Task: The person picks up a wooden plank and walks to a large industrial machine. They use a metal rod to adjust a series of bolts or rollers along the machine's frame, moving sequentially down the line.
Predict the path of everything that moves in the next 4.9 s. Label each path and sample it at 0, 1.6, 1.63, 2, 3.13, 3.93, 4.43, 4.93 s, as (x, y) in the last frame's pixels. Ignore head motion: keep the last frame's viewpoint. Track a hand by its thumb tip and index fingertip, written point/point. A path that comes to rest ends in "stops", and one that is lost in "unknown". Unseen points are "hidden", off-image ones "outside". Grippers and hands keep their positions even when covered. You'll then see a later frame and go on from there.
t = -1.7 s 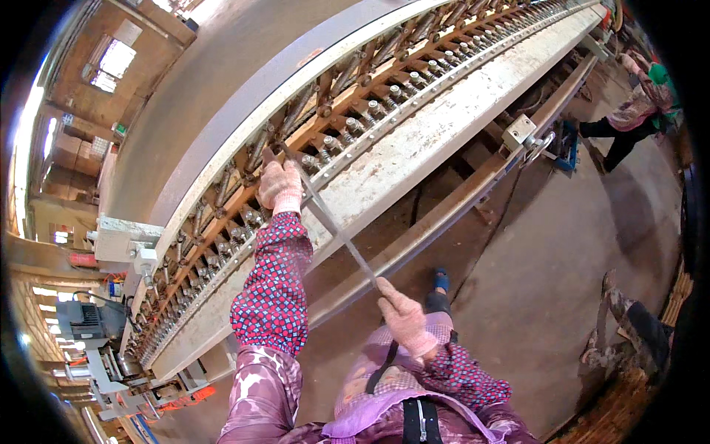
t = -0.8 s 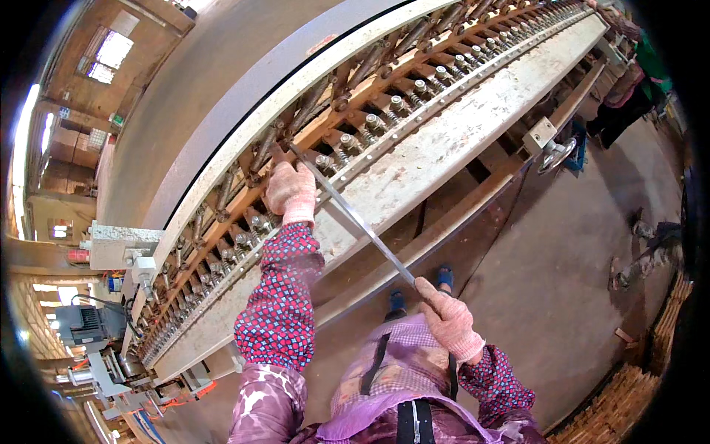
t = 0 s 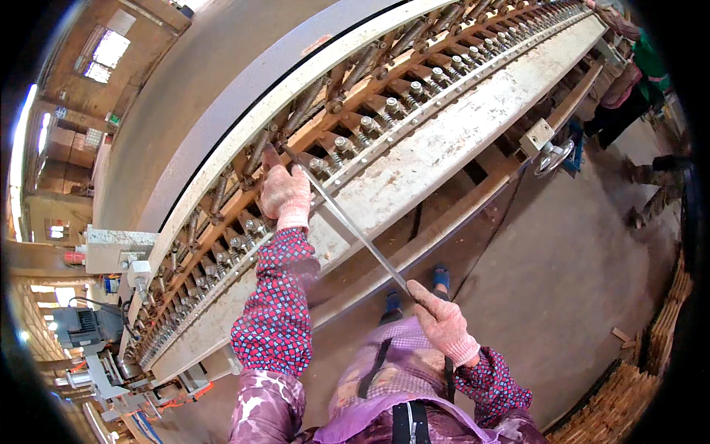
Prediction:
long flat metal rod: (349, 224) (342, 228) (339, 229) (334, 255) (338, 242) (340, 245) (327, 243) (341, 244)
left hand: (298, 168)/(269, 151) (293, 167)/(264, 150) (292, 168)/(264, 151) (286, 166)/(284, 172) (291, 153)/(283, 160) (292, 155)/(282, 163) (294, 153)/(282, 160) (299, 153)/(284, 161)
right hand: (417, 310)/(413, 291) (398, 313)/(396, 289) (392, 315)/(391, 291) (373, 312)/(372, 289) (373, 304)/(372, 278) (380, 316)/(379, 296) (359, 313)/(359, 295) (385, 318)/(381, 297)

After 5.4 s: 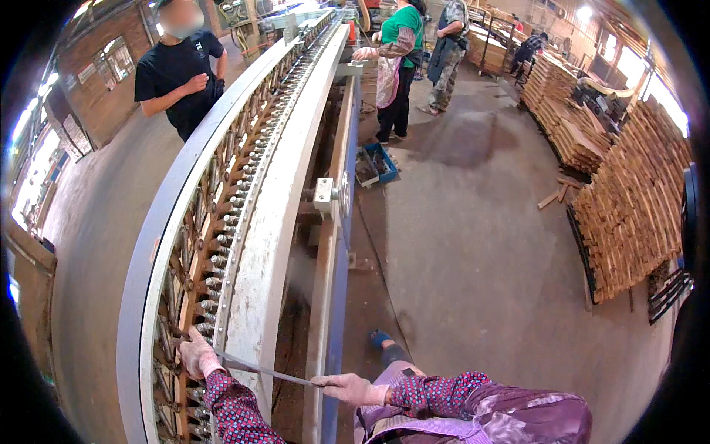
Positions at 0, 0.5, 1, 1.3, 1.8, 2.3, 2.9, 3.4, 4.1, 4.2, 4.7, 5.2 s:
long flat metal rod: (259, 370) (259, 362) (257, 361) (256, 360) (268, 356) (265, 349) (265, 351) (263, 350) (262, 350) stops
left hand: (189, 327)/(183, 343) (191, 330)/(188, 347) (191, 336)/(189, 359) (189, 339)/(188, 358) (194, 334)/(190, 352) (199, 331)/(171, 345) stops
right hand: (324, 391)/(312, 380) (331, 378)/(318, 370) (329, 373)/(315, 367) (326, 367)/(312, 365) (332, 357)/(321, 354) (343, 351)/(333, 346) (340, 353)/(329, 349) (347, 359)/(332, 352) (345, 357)/(334, 350) (344, 361)/(328, 352) (339, 359)/(328, 351) (334, 360)/(324, 355)

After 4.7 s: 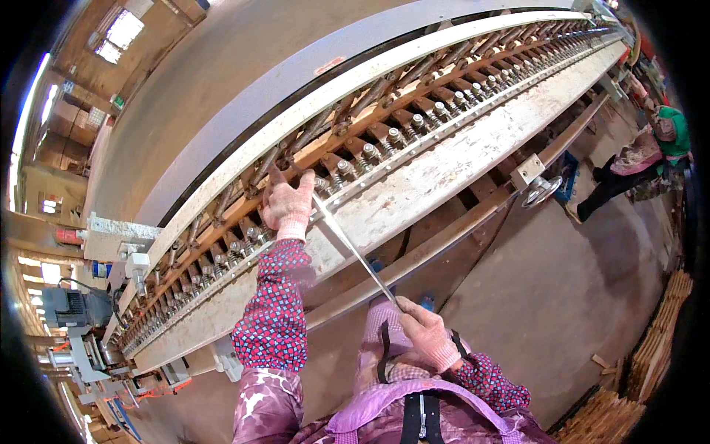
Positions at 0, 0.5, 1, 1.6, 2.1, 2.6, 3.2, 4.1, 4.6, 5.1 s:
right hand: (402, 320)/(401, 301) (398, 315)/(394, 300) (407, 311)/(404, 294) (409, 312)/(408, 294) (404, 310)/(401, 295) (394, 300)/(389, 282) (391, 311)/(386, 296) (391, 308)/(388, 292) (396, 304)/(391, 287) (415, 335)/(413, 306)

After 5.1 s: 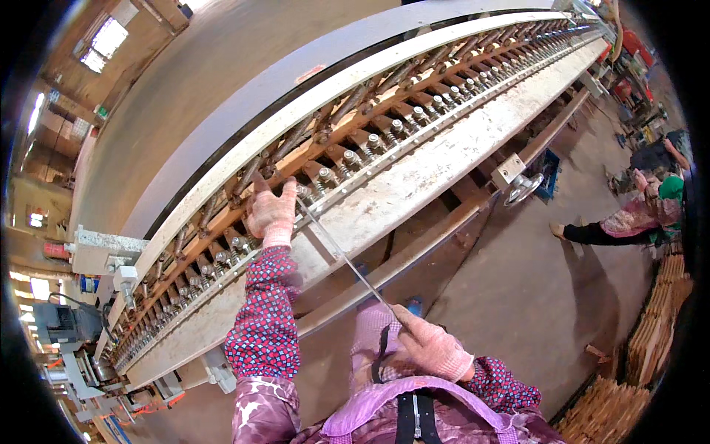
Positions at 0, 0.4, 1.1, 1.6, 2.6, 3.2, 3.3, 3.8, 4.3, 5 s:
long flat metal rod: (339, 251) (350, 254) (407, 223) (414, 206) (404, 211) (405, 211) (407, 208) (398, 216) (402, 217) (408, 208)
left hand: (292, 181)/(253, 174) (285, 181)/(253, 174) (328, 150)/(302, 139) (329, 147)/(304, 135) (316, 154)/(293, 140) (309, 160)/(285, 145) (312, 156)/(287, 142) (312, 157)/(287, 146) (307, 153)/(286, 138) (313, 156)/(287, 144)
right hand: (404, 337)/(400, 308) (417, 331)/(407, 309) (464, 309)/(462, 289) (484, 270)/(475, 256) (475, 275)/(466, 262) (476, 279)/(467, 265) (476, 276)/(466, 260) (471, 286)/(462, 271) (464, 287)/(452, 270) (478, 270)/(466, 258)

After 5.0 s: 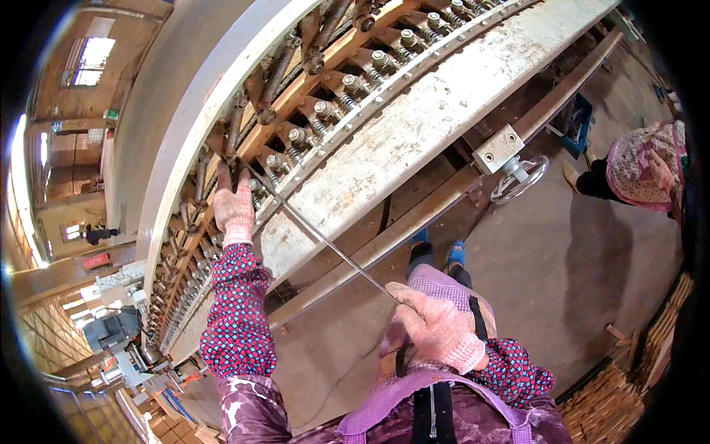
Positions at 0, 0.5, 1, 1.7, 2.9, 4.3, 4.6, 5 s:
long flat metal rod: (321, 235) (329, 238) (320, 234) (317, 231) (324, 226) (317, 220) stops
right hand: (402, 312)/(396, 289) (405, 308)/(397, 285) (402, 316)/(393, 293) (393, 305)/(387, 280) (416, 298)/(399, 277) (409, 290)/(390, 265) (415, 293)/(396, 265) (415, 303)/(386, 272)

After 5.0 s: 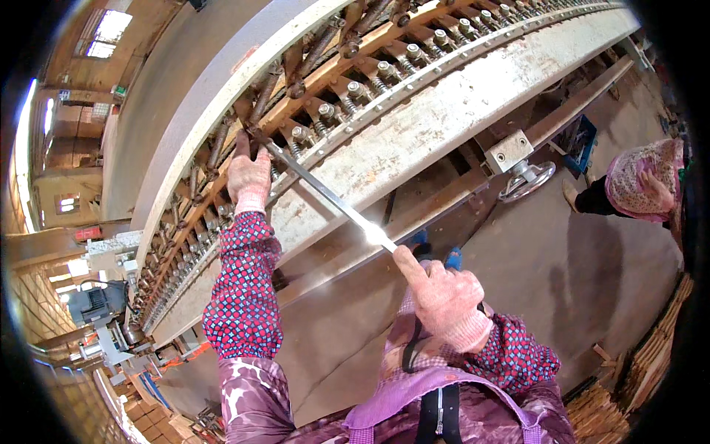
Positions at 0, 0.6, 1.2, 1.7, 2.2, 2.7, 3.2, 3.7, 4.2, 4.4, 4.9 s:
long flat metal rod: (331, 196) (337, 190) (325, 196) (324, 195) (327, 189) (321, 193) (322, 187) (326, 194) (319, 194) (315, 196) (324, 196)
left hand: (264, 148)/(239, 133) (269, 140)/(244, 128) (274, 140)/(251, 125) (278, 141)/(252, 128) (290, 140)/(263, 126) (284, 135)/(261, 124) (288, 139)/(267, 128) (284, 141)/(264, 125) (284, 139)/(267, 127) (286, 138)/(269, 126) (289, 135)/(272, 125)
right hand: (426, 289)/(402, 254) (436, 279)/(419, 250) (396, 284)/(388, 258) (406, 294)/(396, 265) (419, 300)/(399, 264) (413, 307)/(394, 270) (407, 311)/(391, 280) (410, 327)/(395, 296) (403, 329)/(386, 293) (396, 337)/(382, 295) (402, 352)/(386, 307)

